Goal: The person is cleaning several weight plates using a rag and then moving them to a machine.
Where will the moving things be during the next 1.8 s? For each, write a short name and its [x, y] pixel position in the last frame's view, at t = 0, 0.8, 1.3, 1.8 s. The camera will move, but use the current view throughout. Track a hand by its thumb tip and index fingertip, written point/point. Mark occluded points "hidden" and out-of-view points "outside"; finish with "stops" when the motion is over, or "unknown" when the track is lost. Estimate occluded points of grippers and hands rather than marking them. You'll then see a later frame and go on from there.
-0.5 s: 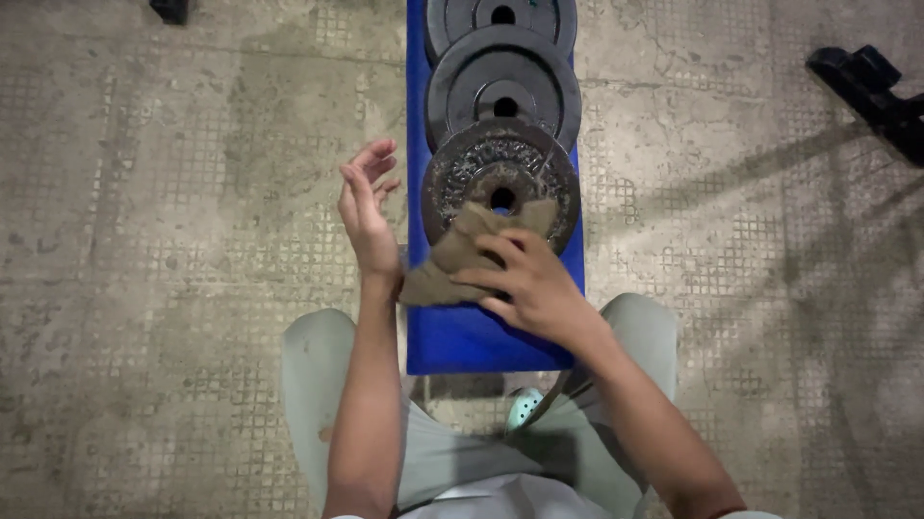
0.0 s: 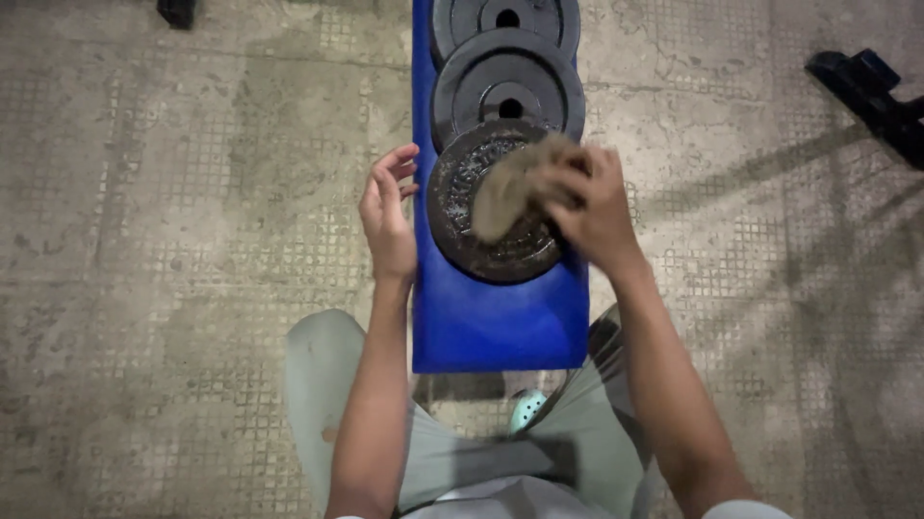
brown cloth rag: [523, 185] [491, 61] stops
dark rusty weight plate with raised lettering: [505, 202] [507, 197] [503, 208] [584, 237]
left hand: [377, 168]/[410, 150] [436, 165]/[432, 163] [433, 171]/[432, 186] [477, 172]/[469, 211]
right hand: [544, 201]/[541, 176] [579, 162]/[583, 155] [574, 171]/[571, 197] [695, 162]/[669, 192]

